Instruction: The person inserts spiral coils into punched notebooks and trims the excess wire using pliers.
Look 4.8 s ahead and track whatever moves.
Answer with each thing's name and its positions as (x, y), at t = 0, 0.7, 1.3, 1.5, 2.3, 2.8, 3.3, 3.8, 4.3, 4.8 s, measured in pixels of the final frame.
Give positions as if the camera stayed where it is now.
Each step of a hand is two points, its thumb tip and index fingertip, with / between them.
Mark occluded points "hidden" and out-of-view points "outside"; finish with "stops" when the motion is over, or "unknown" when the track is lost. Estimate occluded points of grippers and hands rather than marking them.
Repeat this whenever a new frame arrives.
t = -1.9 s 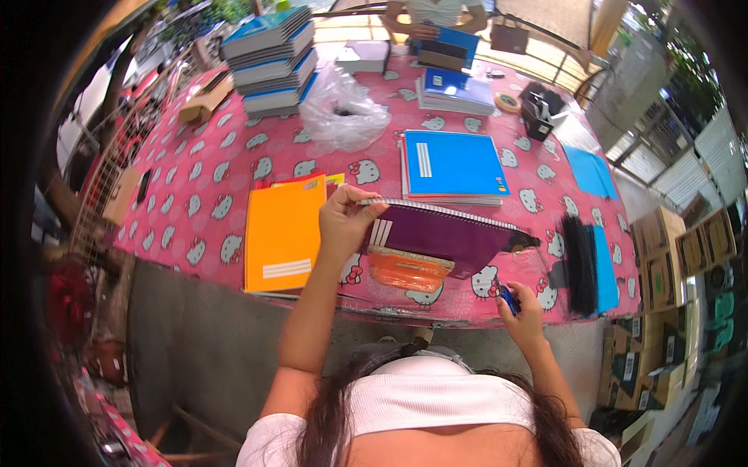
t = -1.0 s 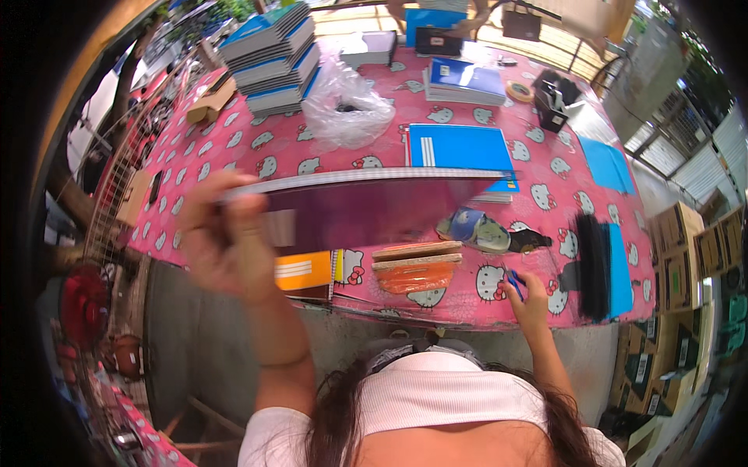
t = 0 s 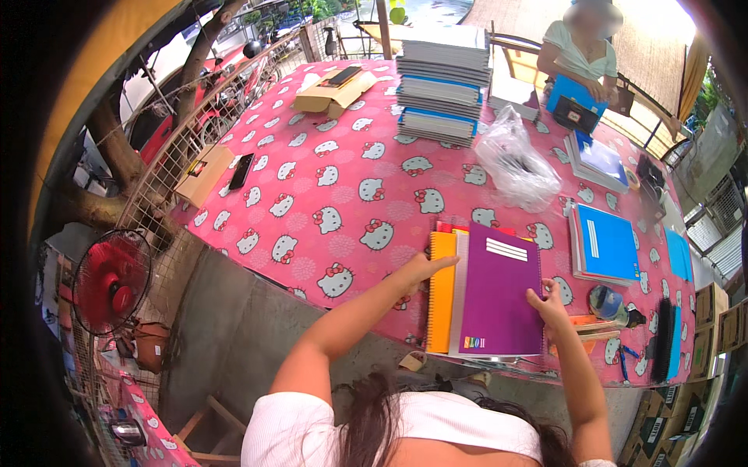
purple spiral notebook: (500, 292) (506, 324) (513, 373) (516, 371) (529, 361) (533, 358) (533, 362) (521, 362) (515, 363) (525, 310)
stack of assorted spiral notebooks with an orange cover: (451, 292) (541, 277) (553, 356) (543, 357) (560, 345) (561, 349) (560, 347) (546, 353) (538, 349) (572, 263)
left hand: (457, 258)/(452, 261) (483, 307)/(502, 262) (507, 333)/(545, 293) (491, 328)/(528, 315) (516, 319)/(562, 267) (518, 311)/(567, 261) (514, 317)/(569, 266) (509, 328)/(557, 280) (506, 325)/(550, 288) (506, 289)/(509, 269)
right hand: (524, 289)/(538, 283) (527, 347)/(551, 321) (507, 397)/(551, 402) (493, 404)/(560, 413) (510, 399)/(550, 429) (514, 396)/(555, 406) (514, 393)/(581, 409) (500, 392)/(547, 399) (495, 387)/(528, 384) (523, 349)/(557, 341)

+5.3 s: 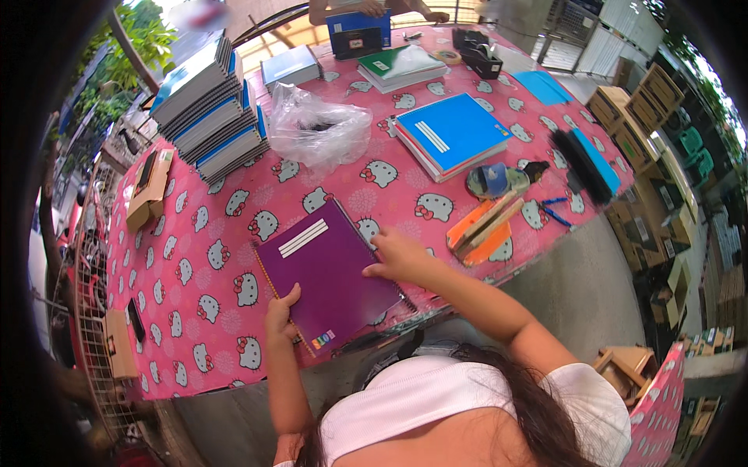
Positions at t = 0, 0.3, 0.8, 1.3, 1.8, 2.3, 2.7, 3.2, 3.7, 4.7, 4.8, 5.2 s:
stack of assorted spiral notebooks with an orange cover: (351, 318) (416, 253) stops
light blue notebook: (452, 130) (452, 130) (453, 125) (455, 127) (458, 128) (505, 144) (478, 185) (474, 203) (489, 197) (499, 211) (499, 212) (496, 205)
wooden notebook holder with orange base: (485, 229) (485, 229) (507, 213) (538, 193) stops
black spiral coil: hidden hidden hidden hidden hidden hidden hidden hidden (566, 163) (563, 191) (563, 194) (555, 178)
left hand: (298, 280)/(301, 278) (280, 267)/(243, 269) (485, 236)/(473, 212) (458, 175)/(441, 172) (445, 173)/(415, 174) (503, 161)/(485, 143) (464, 200)/(442, 186) (449, 219)/(408, 224) (536, 180)/(530, 167) (542, 216)/(547, 202) (542, 216)/(549, 202) (545, 192)/(543, 180)
right hand: (367, 259)/(371, 237) (447, 173)/(430, 171) (445, 168)/(431, 169) (443, 161)/(426, 162) (449, 143)/(435, 140) (541, 156)/(550, 117) (508, 201)/(503, 187) (501, 208)/(504, 187) (549, 169)/(543, 154) (563, 194)/(558, 189) (563, 199)/(559, 195) (560, 184)/(553, 177)

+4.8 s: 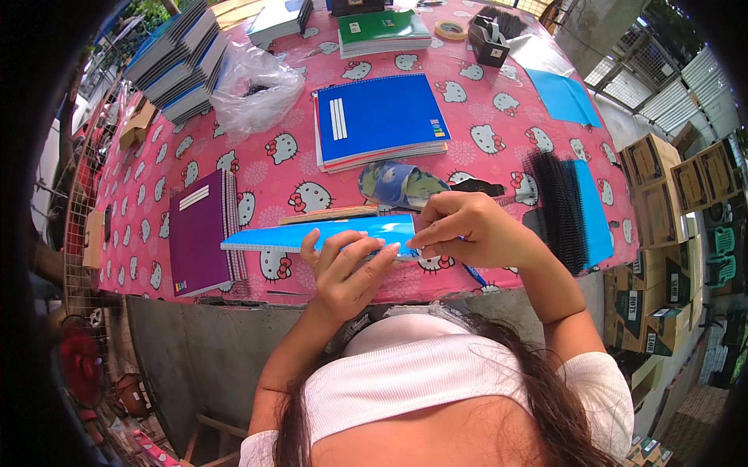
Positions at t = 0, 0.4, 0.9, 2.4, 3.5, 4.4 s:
blue-handled pliers: (472, 272) (472, 272) (472, 272) (472, 272) (472, 272) (449, 252)
light blue notebook: (318, 236) (319, 225) (321, 216) (327, 214) (352, 203) (342, 200)
small slipper with blue strap: (402, 186) (402, 186) (402, 186) (429, 170) (306, 164) (386, 196)
black spiral coil: (428, 245) (428, 216) (433, 200) (457, 209) (403, 181) (337, 170)
left hand: (388, 262)/(395, 248) (397, 232)/(391, 213) (394, 213)/(382, 197) (377, 219)/(356, 198) (286, 211)/(257, 195) (245, 192)/(239, 184)
right hand: (429, 251)/(416, 244) (438, 228)/(421, 213) (421, 204)/(419, 186) (422, 191)/(406, 159) (340, 169)/(315, 150) (452, 251)/(465, 212)

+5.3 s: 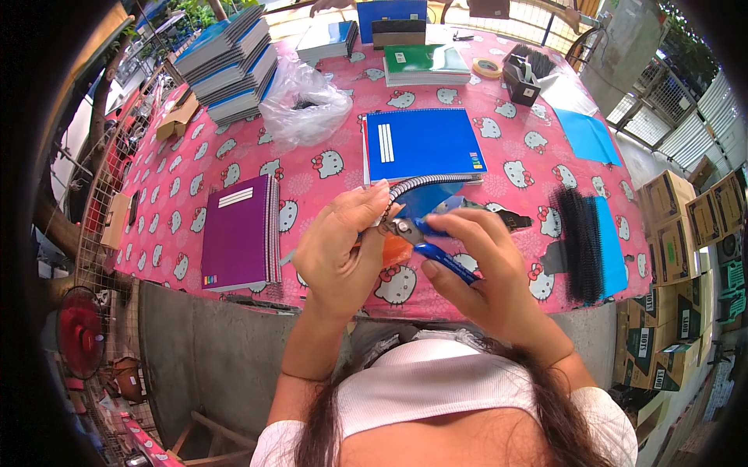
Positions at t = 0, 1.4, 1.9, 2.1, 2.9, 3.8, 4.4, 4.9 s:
blue-handled pliers: (430, 239) (461, 277) stops
light blue notebook: (415, 204) (234, 232) stops
dark blue notebook: (423, 144) (427, 147) (429, 146) (433, 147) (401, 171) (352, 214) stops
wooden notebook holder with orange base: (395, 249) (395, 249) (377, 239) (379, 236) (385, 254) stops
black spiral coil: (421, 182) (266, 225) stops
black spiral coil: hidden hidden hidden hidden hidden (567, 220) (486, 207) (462, 205)
left hand: (382, 211)/(386, 195) (196, 277)/(193, 281) (375, 241)/(385, 209) (380, 238)/(387, 209) (326, 176)/(310, 141) (416, 219)/(416, 174) (430, 211)/(423, 199) (429, 211)/(422, 198)
right hand: (432, 266)/(437, 222) (469, 152)/(483, 149) (393, 185)/(372, 173) (397, 183)/(382, 175) (466, 205)/(470, 170) (535, 208)/(541, 206) (469, 211)/(469, 193) (463, 202)/(457, 194)

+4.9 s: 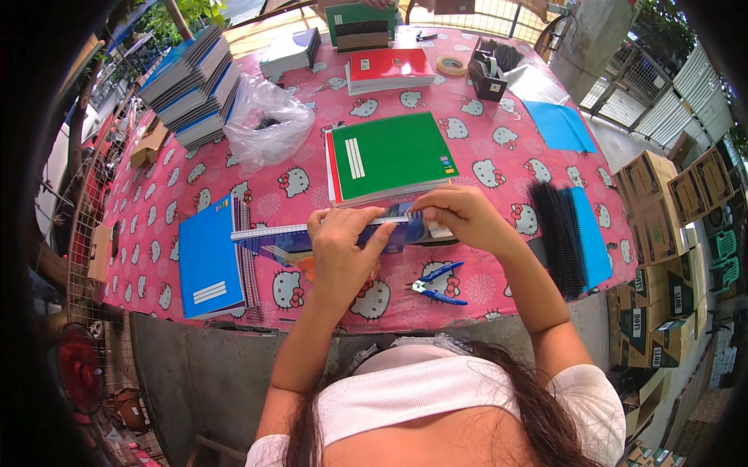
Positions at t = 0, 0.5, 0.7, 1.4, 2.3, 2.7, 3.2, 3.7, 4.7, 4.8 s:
dark blue notebook: (316, 239) (314, 242) (313, 245) (321, 250) (323, 248) (328, 248) (345, 248) (329, 244) (337, 241) (335, 243)
small slipper with blue strap: (415, 228) (415, 228) (415, 228) (418, 223) (395, 210) (399, 189) (343, 196) (340, 165) (407, 195) (435, 213)
black spiral coil: (423, 217) (424, 223) (415, 230) (441, 251) (441, 247) (402, 247) (377, 227) (365, 233) (347, 222) (340, 225)
left hand: (389, 227)/(381, 215) (385, 234)/(377, 219) (385, 240)/(379, 228) (385, 258)/(375, 246) (360, 249)/(342, 230) (336, 250)/(318, 233) (318, 243)/(298, 224) (282, 237)/(259, 214) (267, 229)/(260, 210) (269, 231)/(262, 217)
right hand: (425, 214)/(417, 206) (408, 226)/(413, 206) (403, 236)/(408, 224) (441, 235)/(430, 201) (413, 219)/(407, 191) (398, 225)/(379, 202) (363, 209)/(342, 186) (328, 210)/(313, 182) (413, 226)/(414, 200) (449, 243)/(454, 222)

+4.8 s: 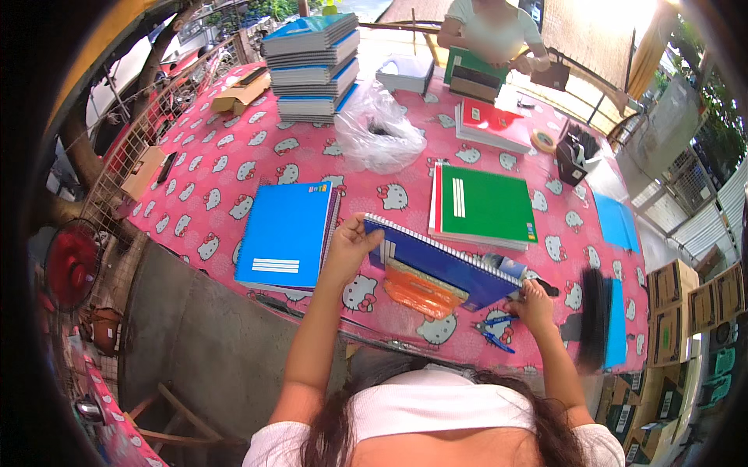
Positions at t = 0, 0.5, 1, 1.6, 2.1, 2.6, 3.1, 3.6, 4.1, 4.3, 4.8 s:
blue-handled pliers: (492, 330) (492, 330) hidden hidden (494, 332) (505, 283) (506, 287) (498, 336) stops
dark blue notebook: (439, 265) (460, 267) (428, 266) (477, 273) (454, 274) (527, 264) (533, 266) (413, 206) (290, 236) stops
small slipper with blue strap: (507, 269) (521, 284) stops
black spiral coil: (450, 251) (469, 243) (435, 254) (481, 269) (461, 257) (520, 245) (530, 245) (432, 175) (324, 239) (329, 243) (323, 240)
left hand: (381, 231)/(377, 216) (395, 248)/(387, 242) (393, 256)/(384, 242) (387, 264)/(380, 242) (385, 246)/(378, 233) (475, 249)/(465, 243) (488, 255)/(490, 251) (285, 169)/(287, 172) (324, 173)/(322, 174) (327, 184)/(323, 182) (335, 167)/(326, 154)
right hand: (513, 297)/(522, 280) (385, 278)/(418, 212) (410, 293)/(436, 240) (394, 284)/(408, 262) (495, 350)/(514, 323) (502, 308)/(519, 271) (516, 301)/(504, 286) (510, 325)/(522, 306) (526, 215)/(535, 215) (525, 222)/(527, 226) (539, 218)/(552, 210)

